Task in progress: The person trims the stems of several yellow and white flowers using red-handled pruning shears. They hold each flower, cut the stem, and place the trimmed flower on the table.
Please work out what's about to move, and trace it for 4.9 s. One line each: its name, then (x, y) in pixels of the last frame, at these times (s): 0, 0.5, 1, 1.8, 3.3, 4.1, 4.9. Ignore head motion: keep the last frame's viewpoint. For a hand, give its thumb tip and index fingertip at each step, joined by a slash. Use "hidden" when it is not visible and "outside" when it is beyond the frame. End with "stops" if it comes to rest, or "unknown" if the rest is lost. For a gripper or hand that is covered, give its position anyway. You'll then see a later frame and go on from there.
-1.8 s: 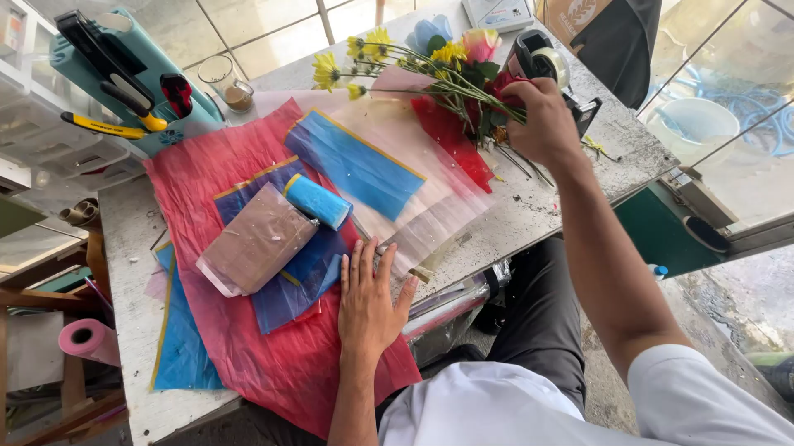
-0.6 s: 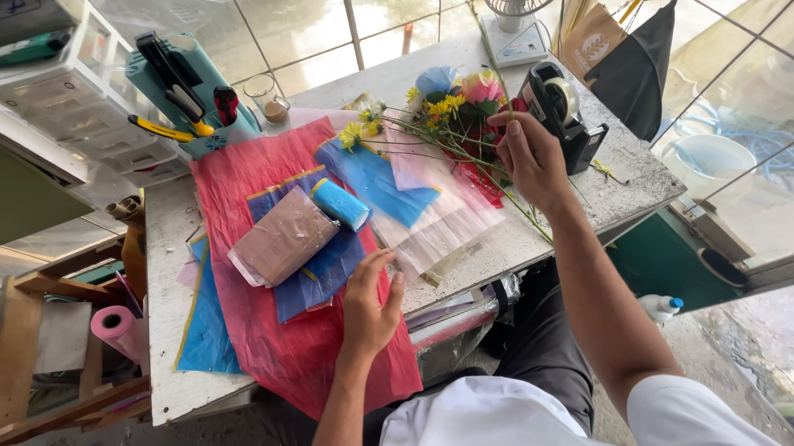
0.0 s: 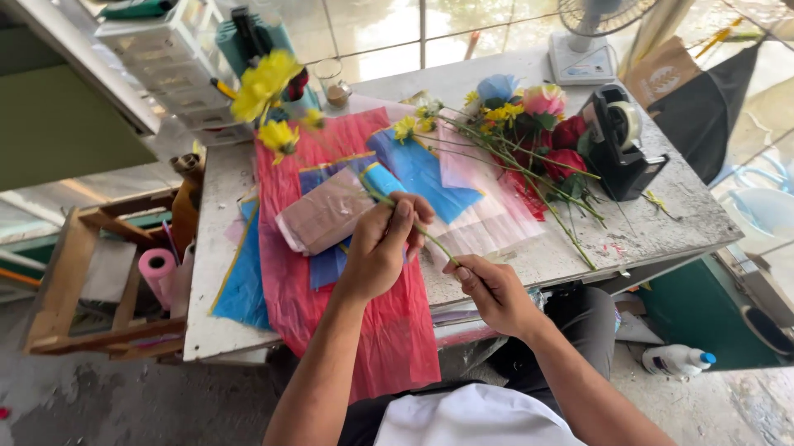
yellow chrysanthemum stem: (366, 188) (389, 172) (400, 168) (396, 152) (164, 87) (213, 49) (256, 58)
red and black utility knife: (295, 84) (295, 84) (295, 84) (295, 84) (295, 84) (440, 32) (437, 4)
left hand: (407, 203)/(432, 218) (407, 183)/(425, 215) (417, 174)/(427, 206) (409, 152)/(421, 184) (204, 82)/(228, 90) (269, 62)/(289, 69) (290, 39)/(314, 45)
right hand: (462, 267)/(444, 272) (459, 292)/(441, 301) (461, 299)/(443, 309) (463, 298)/(447, 311) (304, 96)/(284, 48) (419, 52)/(425, 24) (433, 56)/outside

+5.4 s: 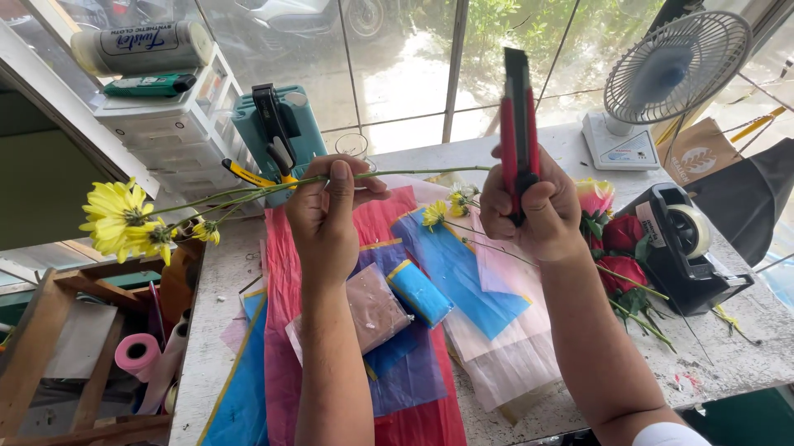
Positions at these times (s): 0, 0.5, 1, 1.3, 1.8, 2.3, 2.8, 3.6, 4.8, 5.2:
yellow chrysanthemum stem: (292, 185) (334, 191) (469, 182) (486, 163) (455, 178) (457, 188) (442, 217) (477, 229) stops
red and black utility knife: (519, 134) (509, 146) (583, 138) (589, 139) (581, 146) (535, 136) (515, 214) (503, 240) stops
left hand: (338, 166)/(365, 169) (371, 169)/(397, 163) (508, 224)/(490, 279) (499, 212)/(498, 182) (440, 188)/(430, 184) (460, 200)/(452, 192) (457, 216)/(460, 214) (482, 232)/(479, 235) (481, 228)/(486, 234) (483, 234)/(479, 243)
right hand: (541, 182)/(494, 149) (483, 180)/(471, 174) (542, 132)/(530, 128) (538, 135)/(530, 133) (528, 139)/(521, 140) (501, 144)/(499, 147) (512, 224)/(502, 213) (499, 247)/(495, 238) (501, 244)/(493, 235) (505, 246)/(495, 244)

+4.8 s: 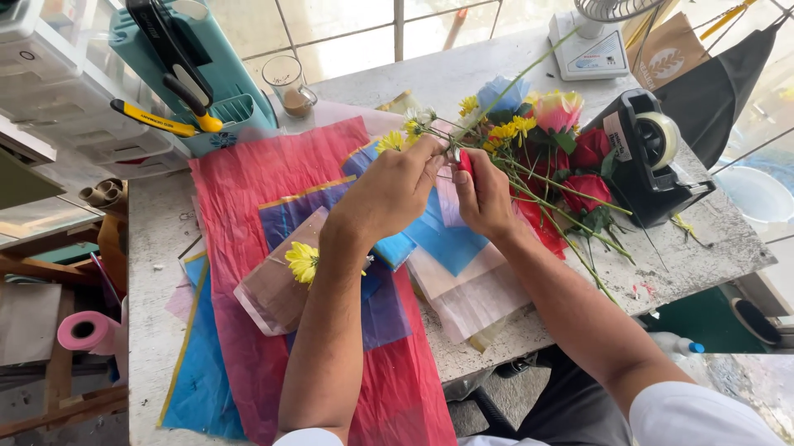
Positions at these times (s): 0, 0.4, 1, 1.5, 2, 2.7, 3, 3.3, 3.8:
yellow chrysanthemum stem: (428, 161) (428, 160) (417, 196) (395, 201) (375, 216) (330, 270) (334, 232) (333, 223) (317, 230)
red and black utility knife: (463, 161) (464, 164) (498, 148) (495, 162) (500, 180) (493, 213) (546, 146) (677, 98) (664, 143)
cut green stem piece: hidden hidden hidden hidden hidden hidden hidden (577, 121) (642, 215)
left hand: (436, 154)/(443, 160) (439, 161)/(435, 172) (466, 173)/(458, 193) (457, 163)/(447, 184) (441, 184)/(453, 194) (409, 222)/(439, 215) (418, 193)/(426, 178) (414, 180)/(411, 186) (413, 189)/(412, 182)
right hand: (461, 171)/(453, 162) (465, 173)/(455, 171) (498, 155)/(486, 156) (487, 165)/(474, 164) (459, 171)/(464, 168) (472, 202)/(452, 184) (514, 130)/(508, 133) (620, 80)/(612, 85) (629, 152)/(628, 151)

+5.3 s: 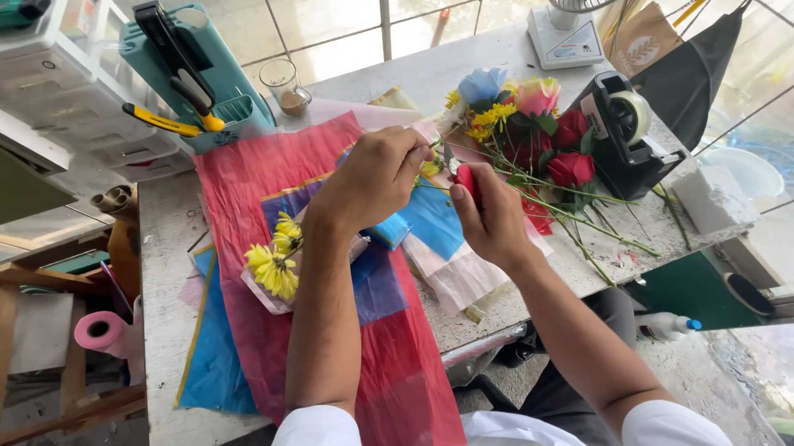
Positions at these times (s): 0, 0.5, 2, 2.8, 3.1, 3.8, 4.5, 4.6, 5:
yellow chrysanthemum stem: (335, 217) (364, 212) (483, 277) (493, 281) (559, 267) (516, 306) (528, 187) (501, 178) (381, 265)
red and black utility knife: (464, 180) (476, 175) (564, 307) (592, 297) (590, 298) (600, 310) (565, 253) (550, 244) (443, 269)
left hand: (426, 145)/(424, 161) (456, 150)/(447, 163) (547, 273)/(535, 281) (540, 273)/(533, 279) (575, 252)/(560, 256) (527, 291)/(515, 301) (439, 321)/(407, 283) stops
right hand: (457, 190)/(455, 179) (471, 184)/(467, 172) (559, 300)/(562, 337) (589, 291)/(578, 316) (572, 293)/(569, 305) (563, 304)/(563, 303) (531, 252)/(528, 255) (519, 243)/(516, 243) (424, 280)/(422, 267)

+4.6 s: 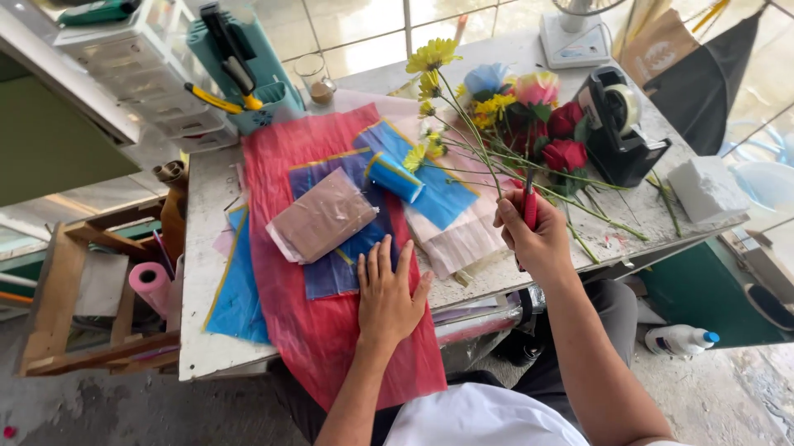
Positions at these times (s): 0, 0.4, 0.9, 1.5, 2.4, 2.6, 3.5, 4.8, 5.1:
yellow chrysanthemum stem: (462, 118) (368, 199) (388, 184) stops
yellow chrysanthemum stem: (521, 181) (521, 181) (521, 181) (508, 174) (504, 164) (500, 151) (527, 158) (438, 144) (441, 165)
red and black utility knife: (528, 204) (438, 230) (568, 210) (559, 186) (572, 182) (568, 186) (613, 167) (533, 220) (544, 252)
white flower sprig: (497, 152) (497, 152) (497, 152) (497, 152) (486, 161) (480, 170) (494, 165) stops
left hand: (430, 273)/(409, 243) (428, 272)/(409, 244) (427, 269)/(400, 238) (428, 271)/(400, 240) (426, 275)/(401, 243) (431, 272)/(416, 240) (493, 235)/(481, 212) (483, 188)/(497, 179) (475, 198)/(491, 181)
right hand: (502, 203)/(500, 203) (420, 238)/(420, 227) (549, 214)/(551, 202) (551, 198)/(554, 188) (551, 185)/(559, 185) (557, 188)/(563, 190) (595, 162)/(598, 178) (505, 229)/(504, 217) (517, 258)/(513, 247)

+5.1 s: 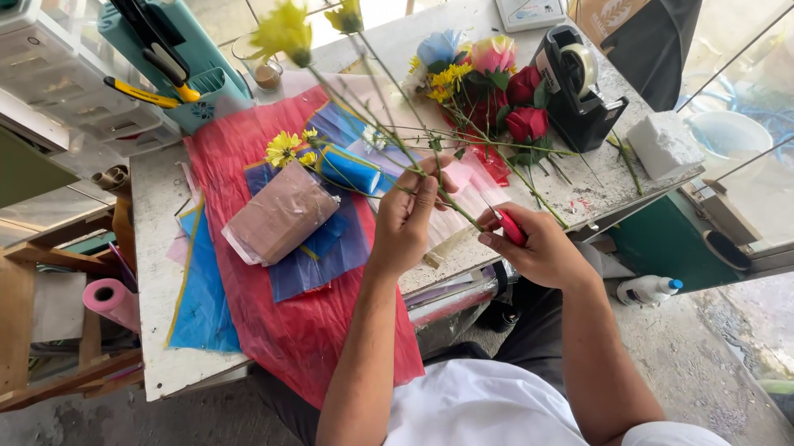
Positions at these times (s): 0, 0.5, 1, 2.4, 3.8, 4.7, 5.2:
yellow chrysanthemum stem: (397, 146) (379, 216) (405, 279) (433, 260) (464, 216) (451, 214) (447, 215)
red and black utility knife: (510, 227) (569, 207) (509, 266) (536, 248) (541, 214) (451, 239) (449, 238)
left hand: (432, 180)/(448, 159) (400, 214)/(402, 195) (444, 274)/(446, 273) (418, 263)/(421, 230) (425, 212)/(421, 208) (432, 220)/(428, 222) (429, 221)/(426, 224)
right hand: (483, 236)/(479, 226) (537, 207)/(537, 193) (494, 245)/(488, 240) (532, 224)/(539, 199) (535, 201)/(546, 184) (445, 239)/(450, 243) (442, 241)/(448, 244)

